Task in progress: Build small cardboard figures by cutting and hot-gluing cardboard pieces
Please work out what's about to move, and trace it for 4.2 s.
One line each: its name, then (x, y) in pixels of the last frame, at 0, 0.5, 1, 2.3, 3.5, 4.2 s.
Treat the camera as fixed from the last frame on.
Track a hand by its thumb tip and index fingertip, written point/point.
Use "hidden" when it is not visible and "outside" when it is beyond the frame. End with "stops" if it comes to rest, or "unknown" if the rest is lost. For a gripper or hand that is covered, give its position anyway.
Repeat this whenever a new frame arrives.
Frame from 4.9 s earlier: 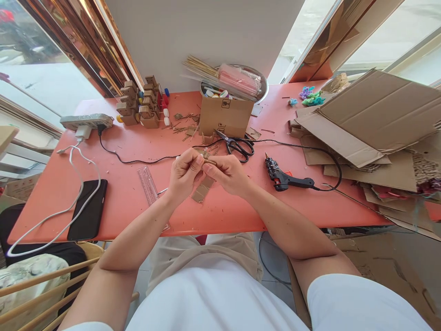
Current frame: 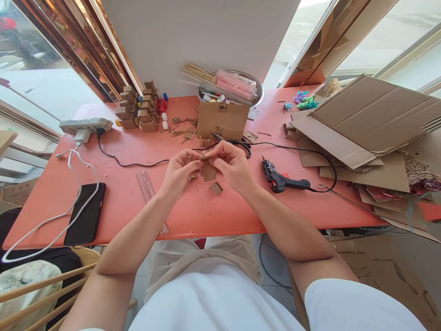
small cardboard strip: (216, 188) (216, 188) (216, 188) (209, 158) (207, 164) (207, 159)
small cardboard strip: (207, 165) (199, 160) (196, 156) (193, 157) (203, 171) (203, 171)
left hand: (207, 165)/(196, 161) (208, 158)/(198, 154) (210, 158)/(190, 158) (196, 145)/(192, 147) (207, 154)/(202, 152) (208, 153)/(203, 159)
right hand: (206, 161)/(213, 160) (200, 157)/(206, 150) (200, 162)/(202, 169) (203, 164)/(204, 154) (211, 160)/(211, 162) (202, 165)/(203, 157)

